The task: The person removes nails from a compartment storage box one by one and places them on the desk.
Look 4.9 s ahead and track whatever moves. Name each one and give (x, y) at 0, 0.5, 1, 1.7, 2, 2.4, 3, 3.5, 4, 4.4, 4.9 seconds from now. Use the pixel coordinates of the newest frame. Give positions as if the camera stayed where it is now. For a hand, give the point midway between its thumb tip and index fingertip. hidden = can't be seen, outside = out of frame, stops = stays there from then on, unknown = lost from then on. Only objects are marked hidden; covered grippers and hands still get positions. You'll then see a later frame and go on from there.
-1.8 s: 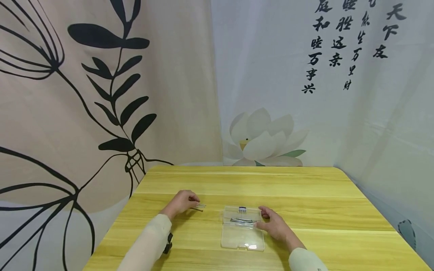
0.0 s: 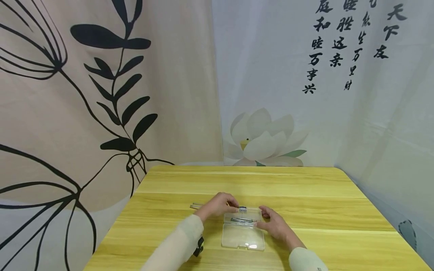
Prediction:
thin silver nail: hidden hidden hidden hidden hidden hidden hidden (239, 213) (237, 209) (236, 207) (231, 205)
left hand: (234, 209) (237, 214) (238, 218) (239, 221) (239, 221) (239, 221) (239, 221) (237, 216) (233, 211) (231, 209) (225, 206)

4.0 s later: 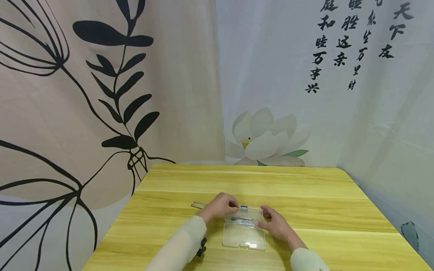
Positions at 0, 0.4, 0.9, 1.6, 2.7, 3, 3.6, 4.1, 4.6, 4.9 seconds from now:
thin silver nail: (238, 209) (237, 206) (232, 204) (219, 203) (198, 203) (196, 206) (196, 208) stops
left hand: (234, 210) (232, 208) (226, 205) (212, 203) (192, 205) (191, 207) (192, 209) (192, 208) (191, 205) (193, 202)

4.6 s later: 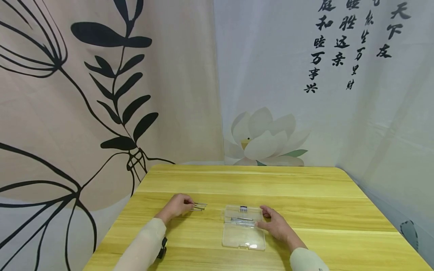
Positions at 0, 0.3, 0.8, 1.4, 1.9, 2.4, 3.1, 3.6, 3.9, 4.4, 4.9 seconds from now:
left hand: (190, 206) (193, 203) (207, 199) (225, 201) (234, 206) (236, 212) (237, 219) stops

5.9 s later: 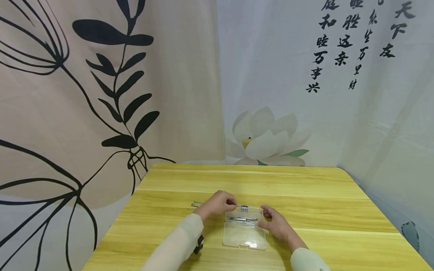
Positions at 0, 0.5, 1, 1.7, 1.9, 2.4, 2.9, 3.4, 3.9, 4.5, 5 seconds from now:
silver nail: (239, 206) (231, 205) (223, 204) (207, 204) (203, 205) (198, 208) (196, 211) stops
left hand: (232, 207) (225, 205) (217, 205) (203, 205) (199, 205) (193, 208) (193, 211) (195, 211) (194, 210) (197, 204) (212, 199)

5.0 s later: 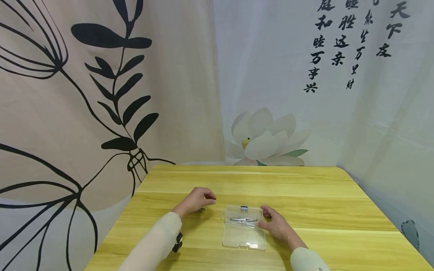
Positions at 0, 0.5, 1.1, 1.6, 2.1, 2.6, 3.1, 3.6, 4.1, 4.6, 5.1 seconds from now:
left hand: (212, 200) (227, 204) (237, 210) (240, 215) (240, 215) (239, 217) (241, 219) stops

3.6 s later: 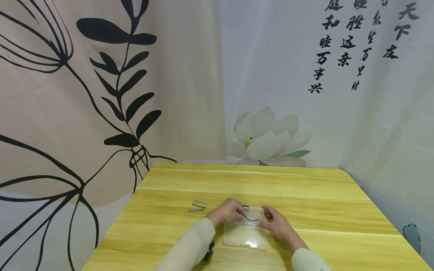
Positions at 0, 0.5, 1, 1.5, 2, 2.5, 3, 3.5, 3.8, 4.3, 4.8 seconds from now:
long silver nail: hidden hidden hidden hidden (248, 218) (244, 214) (237, 206) (229, 205) (221, 204) (209, 203) (198, 204)
left hand: (242, 219) (241, 220) (241, 220) (241, 220) (241, 219) (235, 214) (228, 207) (219, 205) (213, 203) (200, 203) (191, 205)

